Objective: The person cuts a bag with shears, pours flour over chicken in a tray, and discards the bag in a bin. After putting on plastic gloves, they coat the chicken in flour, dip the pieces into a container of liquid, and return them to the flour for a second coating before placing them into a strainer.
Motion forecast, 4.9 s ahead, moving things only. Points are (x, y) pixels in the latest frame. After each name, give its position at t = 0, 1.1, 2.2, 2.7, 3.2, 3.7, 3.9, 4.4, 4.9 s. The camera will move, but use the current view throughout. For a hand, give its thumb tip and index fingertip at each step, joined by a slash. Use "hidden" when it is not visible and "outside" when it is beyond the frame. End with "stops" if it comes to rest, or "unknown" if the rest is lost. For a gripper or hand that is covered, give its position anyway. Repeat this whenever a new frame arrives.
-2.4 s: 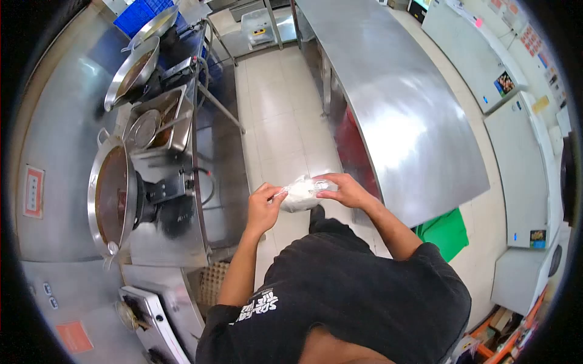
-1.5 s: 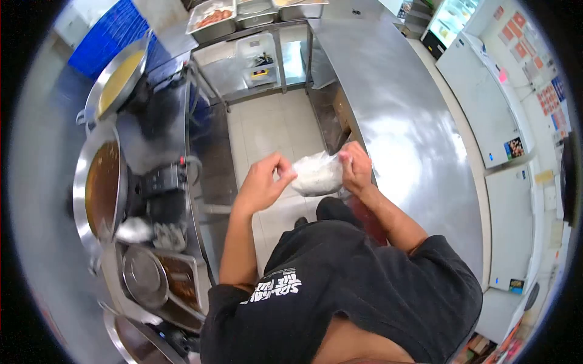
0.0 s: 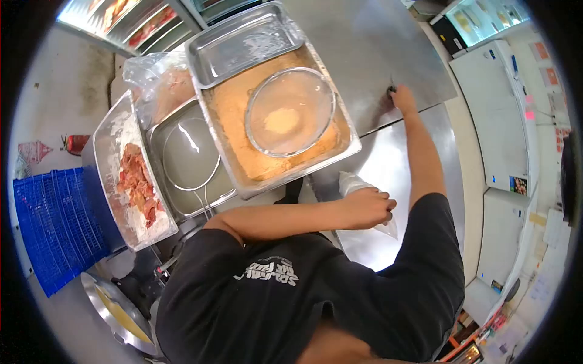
clear plastic flour bag: (363, 196) (388, 250) (381, 242) (377, 240) (370, 228) (375, 255) (362, 298) (169, 279) (105, 185)
black-handled scissors: (392, 87) (424, 268) (409, 249) (398, 241) (409, 235) (400, 224) (399, 222) stops
left hand: (381, 221)/(384, 218) (412, 243)/(411, 238) (400, 230)/(402, 224) (401, 229)/(401, 223) (387, 213)/(386, 205) (398, 255)/(393, 242) (391, 296)/(384, 283) (120, 317)/(107, 294) (81, 177)/(85, 174)
right hand: (392, 94)/(400, 88) (411, 259)/(428, 249) (397, 249)/(417, 242) (386, 246)/(408, 233) (404, 239)/(409, 245) (399, 230)/(405, 229) (399, 226)/(404, 225) (179, 236)/(161, 253) (107, 202)/(114, 174)

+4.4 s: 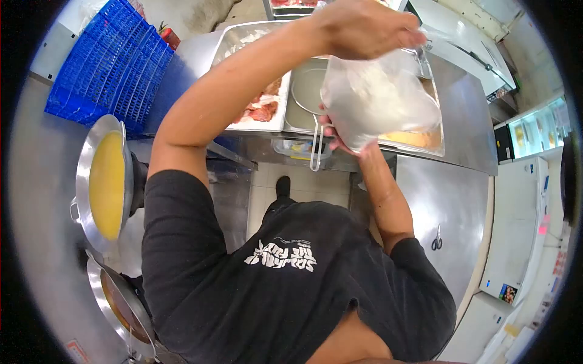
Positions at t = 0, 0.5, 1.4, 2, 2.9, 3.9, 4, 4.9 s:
clear plastic flour bag: (375, 98) (264, 44) (244, 41) (259, 45) (265, 41) (257, 34) (258, 34) (259, 20)
left hand: (405, 47)/(401, 36) (226, 28)/(233, 30) (227, 45)/(223, 48) (231, 33)/(231, 33) (239, 25)/(238, 27) (236, 40)/(236, 40) (235, 42)/(236, 42) (230, 33)/(231, 35)
right hand: (367, 97)/(326, 101) (279, 46)/(300, 40) (238, 29)/(269, 23) (281, 30)/(290, 40) (277, 27)/(284, 32) (249, 3)/outside (246, 3)/outside outside

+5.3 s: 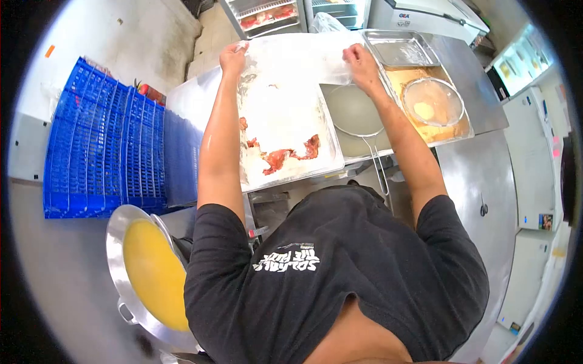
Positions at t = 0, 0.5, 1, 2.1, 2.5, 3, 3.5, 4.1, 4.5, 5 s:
clear plastic flour bag: (296, 58) (305, 51) (297, 44) outside outside outside outside outside outside outside
left hand: (248, 44)/(245, 45) (258, 44)/(254, 44) (246, 38)/(240, 41) outside outside outside outside outside outside outside
right hand: (346, 50)/(348, 53) (355, 41)/(357, 44) (340, 40)/(344, 40) outside outside outside outside outside outside outside

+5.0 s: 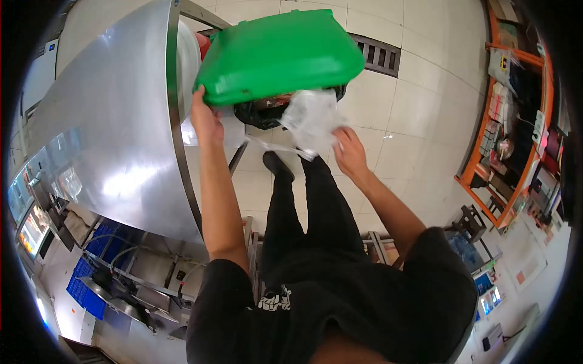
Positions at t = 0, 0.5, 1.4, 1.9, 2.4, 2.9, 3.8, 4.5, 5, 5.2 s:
clear plastic flour bag: (312, 120) (295, 84) hidden hidden hidden hidden hidden hidden hidden hidden
green trash bin lid: (281, 56) (265, 43) (250, 101) (250, 101) hidden hidden hidden hidden hidden hidden
left hand: (200, 88)/(207, 86) (185, 63)/(196, 60) (224, 237)/(233, 235) (152, 292)/(154, 289) (112, 262)/(114, 260) (137, 253)/(140, 251) (74, 228)/(75, 228) (80, 194)/(79, 192) (71, 200)/(71, 201) (78, 196)/(77, 197)
right hand: (334, 142)/(335, 134) (279, 83)/(280, 73) (299, 189)/(303, 183) (133, 285)/(134, 281) (106, 245)/(107, 242) (73, 244)/(73, 240) (63, 211)/(64, 209) (75, 199)/(72, 196) stops

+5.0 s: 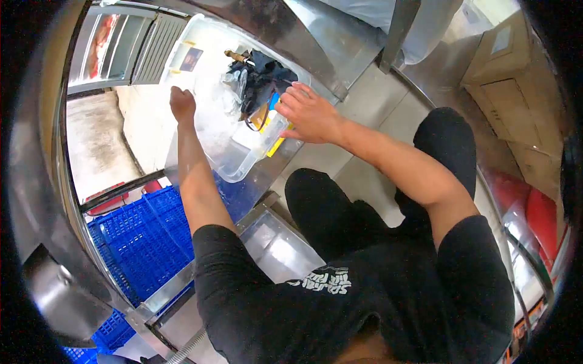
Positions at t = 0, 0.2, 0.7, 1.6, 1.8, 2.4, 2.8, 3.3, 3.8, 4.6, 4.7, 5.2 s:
clear plastic glove: (228, 91) (229, 92) (226, 103) (187, 166) (234, 219) hidden hidden hidden hidden hidden hidden hidden
left hand: (189, 90)/(186, 95) (225, 107)/(213, 105) (215, 104)/(211, 102) (169, 144)/(181, 129) (216, 188)/(242, 185) unknown
right hand: (285, 133)/(282, 107) (285, 132)/(285, 109) (286, 134)/(282, 109) (269, 114)/(273, 84) (248, 213)/(186, 117) unknown

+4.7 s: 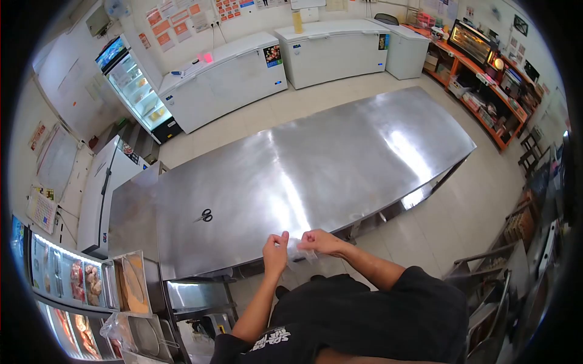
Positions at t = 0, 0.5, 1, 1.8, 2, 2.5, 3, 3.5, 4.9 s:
clear plastic glove: (297, 253) (312, 247) (306, 224) (295, 192) (293, 187) (302, 174) (291, 168) (304, 164) (263, 193)
left hand: (287, 235)/(284, 245) (307, 238)/(299, 248) (314, 229)/(309, 232) (296, 218)/(289, 223) (296, 212)/(289, 216) (291, 198)/(287, 204) (306, 184)/(299, 182) (301, 199)/(296, 198) (276, 245)/(270, 242)
right hand: (299, 248)/(307, 246) (324, 226)/(328, 226) (313, 222)/(302, 224) (318, 182)/(293, 182) (310, 180)/(285, 179) (331, 165)/(296, 161) (312, 157)/(287, 153) (336, 147)/(309, 133) (255, 174)/(252, 164)

